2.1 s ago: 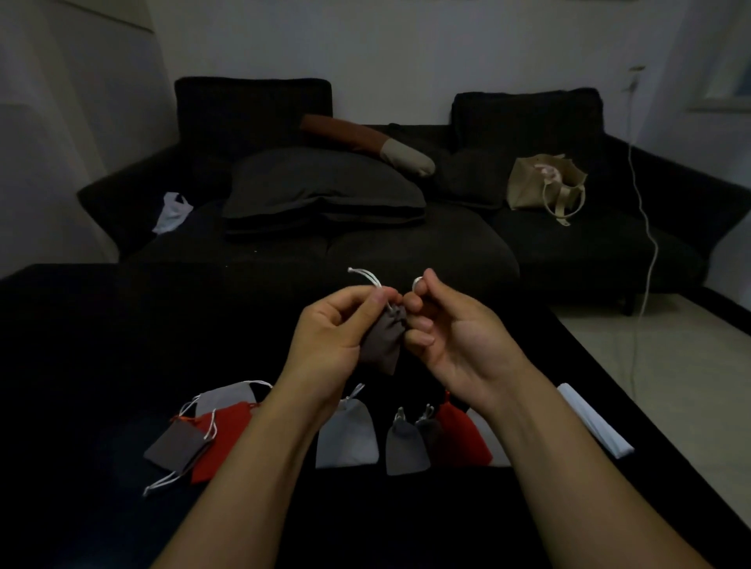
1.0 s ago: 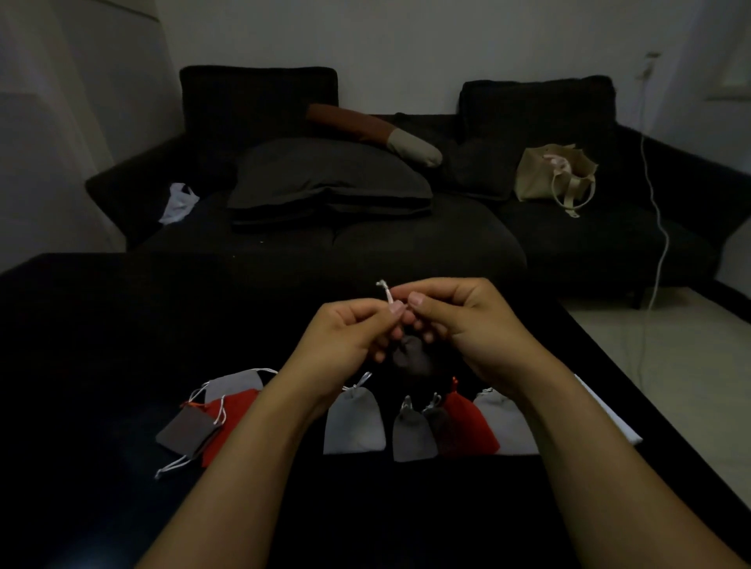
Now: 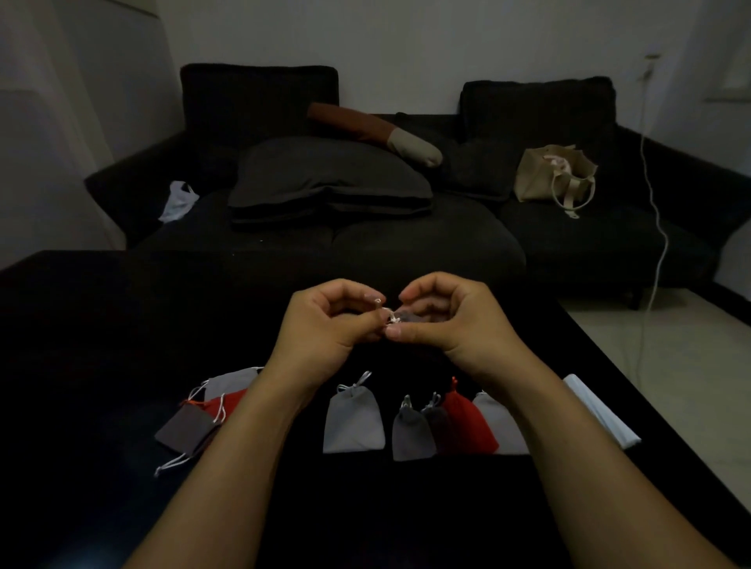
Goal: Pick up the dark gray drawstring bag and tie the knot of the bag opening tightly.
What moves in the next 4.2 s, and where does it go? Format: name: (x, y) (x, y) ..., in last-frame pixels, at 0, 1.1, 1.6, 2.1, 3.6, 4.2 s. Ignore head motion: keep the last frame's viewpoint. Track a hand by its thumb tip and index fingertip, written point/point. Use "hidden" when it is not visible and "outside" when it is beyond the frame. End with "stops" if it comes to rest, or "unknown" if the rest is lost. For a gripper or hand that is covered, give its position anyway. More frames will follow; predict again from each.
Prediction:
dark gray drawstring bag: (407, 318) (398, 318) (388, 345) (410, 356) (378, 375) (402, 371)
left hand: (389, 317)/(383, 302) (372, 304)/(379, 287) (364, 297)/(373, 286) (385, 317)/(395, 308) (385, 324)/(388, 305) (385, 326)/(378, 295)
right hand: (390, 338)/(400, 302) (375, 310)/(379, 317) (382, 296)/(373, 304) (400, 312)/(389, 324) (393, 305)/(384, 316) (389, 314)/(382, 313)

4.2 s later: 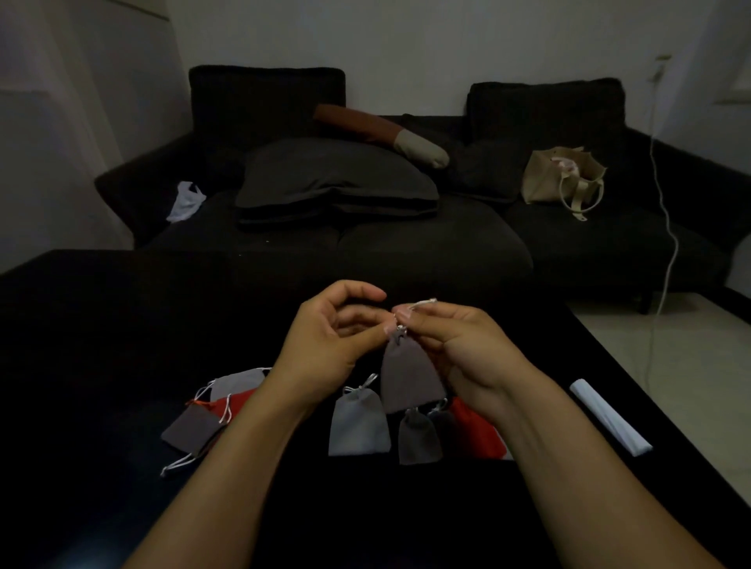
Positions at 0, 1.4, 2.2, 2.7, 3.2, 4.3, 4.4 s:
dark gray drawstring bag: (410, 374) (390, 334) (397, 349) (397, 345) (399, 364) (362, 396) (360, 397)
left hand: (393, 328)/(386, 297) (354, 280)/(376, 289) (396, 335)/(398, 309) (383, 312)/(389, 338) (400, 332)/(406, 332) (392, 355)/(397, 353) (395, 357)/(399, 357)
right hand: (397, 316)/(390, 316) (428, 274)/(420, 284) (417, 290)/(401, 301) (391, 331)/(390, 323) (401, 336)/(404, 348) (393, 356)/(393, 351) (392, 357)/(392, 354)

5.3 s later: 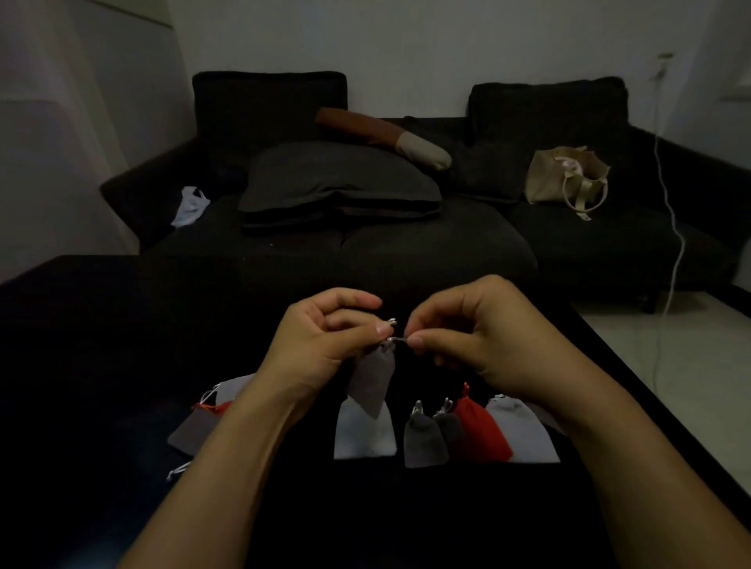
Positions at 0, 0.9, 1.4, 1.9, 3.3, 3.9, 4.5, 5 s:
dark gray drawstring bag: (372, 379) (408, 366) (399, 359) (397, 356) (409, 372) (395, 351) (381, 351) (383, 372)
left hand: (389, 333)/(382, 305) (404, 326)/(404, 296) (393, 310)/(401, 300) (392, 308)/(398, 295) (403, 326)/(412, 300) (386, 297)/(399, 301) (350, 292)/(367, 297) (346, 325)/(355, 325)
right hand: (411, 342)/(404, 342) (411, 314)/(404, 315) (402, 312)/(399, 312) (400, 307)/(395, 309) (404, 309)/(383, 319) (407, 294)/(397, 303) (396, 305)/(392, 319) (369, 355)/(368, 355)

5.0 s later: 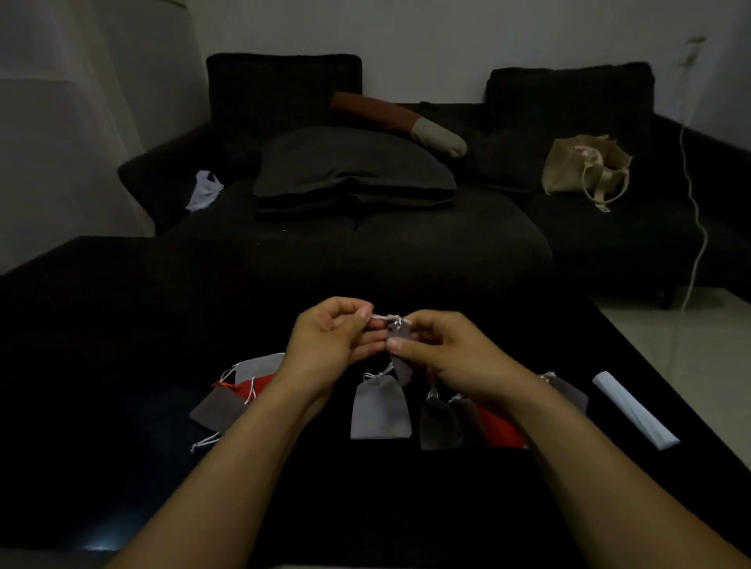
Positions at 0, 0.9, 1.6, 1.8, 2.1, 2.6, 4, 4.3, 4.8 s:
dark gray drawstring bag: (401, 355) (412, 397) stops
dark gray drawstring bag: (217, 409) hidden (359, 352) (414, 332) (440, 325) (442, 293) (397, 332) (407, 312) (403, 337)
left hand: (367, 308)/(375, 309) (239, 395)/(240, 372) (386, 345)/(367, 286) (420, 340)/(409, 318) (413, 296)/(427, 321) (383, 264)/(400, 291) (396, 290)/(337, 259) (406, 287)/(407, 284) (407, 298)/(413, 292)
right hand: (389, 338)/(387, 339) (270, 429)/(275, 392) (357, 325)/(355, 323) (422, 289)/(413, 294) (455, 285)/(444, 289) (492, 271)/(487, 270) (400, 294)/(393, 298) (412, 307)/(419, 291) (409, 319)/(411, 302)

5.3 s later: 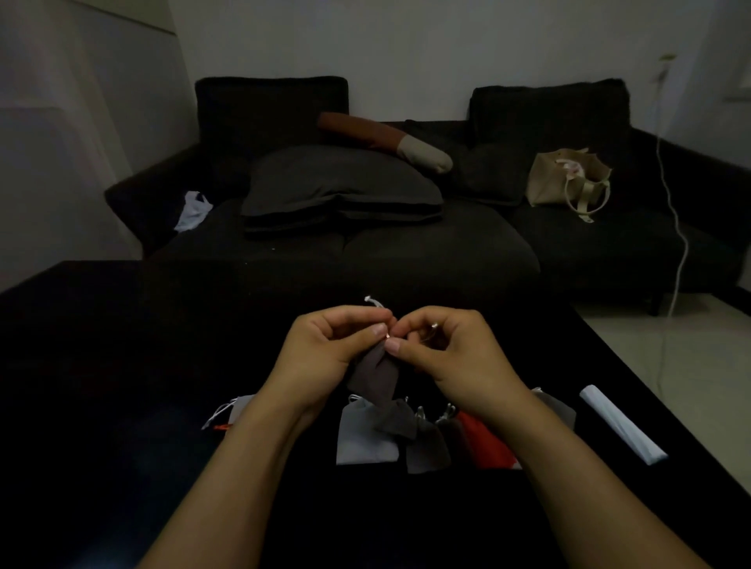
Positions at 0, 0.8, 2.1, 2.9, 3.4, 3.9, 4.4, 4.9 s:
dark gray drawstring bag: (374, 374) (383, 391) (426, 384) (415, 357) (414, 372) (412, 388) (430, 401) (418, 415)
left hand: (384, 330)/(390, 312) (383, 329)/(401, 338) (398, 329)/(419, 338) (404, 357)/(406, 339) (403, 364)/(410, 352) (398, 341)/(392, 330) (402, 358)/(395, 336) (398, 362)/(406, 349)
right hand: (387, 344)/(388, 338) (394, 360)/(405, 371) (425, 328)/(420, 321) (406, 368)/(391, 353) (398, 390)/(408, 382) (407, 345)/(397, 347) (413, 357)/(408, 360) (402, 358)/(410, 376)

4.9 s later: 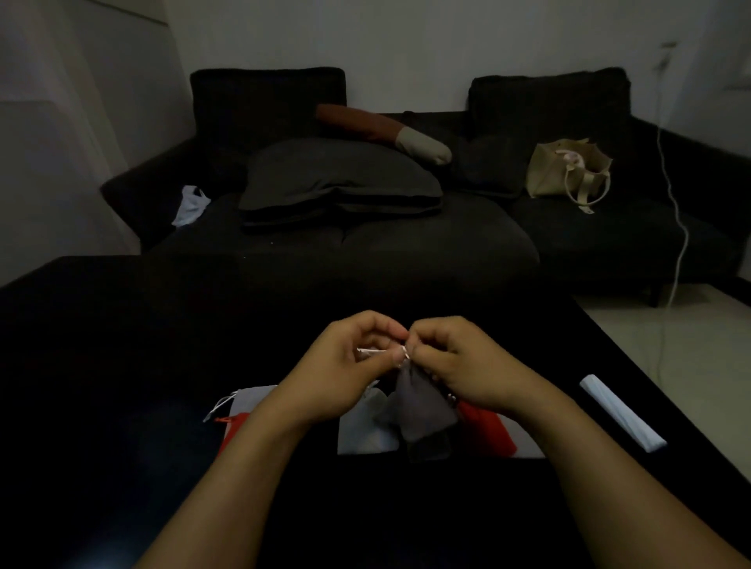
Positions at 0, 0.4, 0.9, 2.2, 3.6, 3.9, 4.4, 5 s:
dark gray drawstring bag: (419, 405) (413, 380) (397, 361) (384, 359) (379, 378) (393, 406) (414, 372) (417, 365)
left hand: (398, 353)/(406, 339) (390, 337)/(393, 327) (366, 333)/(371, 346) (379, 310)/(397, 307) (371, 327)/(372, 300) (394, 359)/(400, 330) (396, 328)/(404, 310) (395, 316)/(405, 308)
right hand: (402, 349)/(410, 367) (404, 333)/(402, 340) (415, 315)/(423, 349) (409, 319)/(398, 325) (414, 340)/(403, 332) (389, 355)/(379, 349) (401, 326)/(402, 328) (407, 320)/(402, 325)

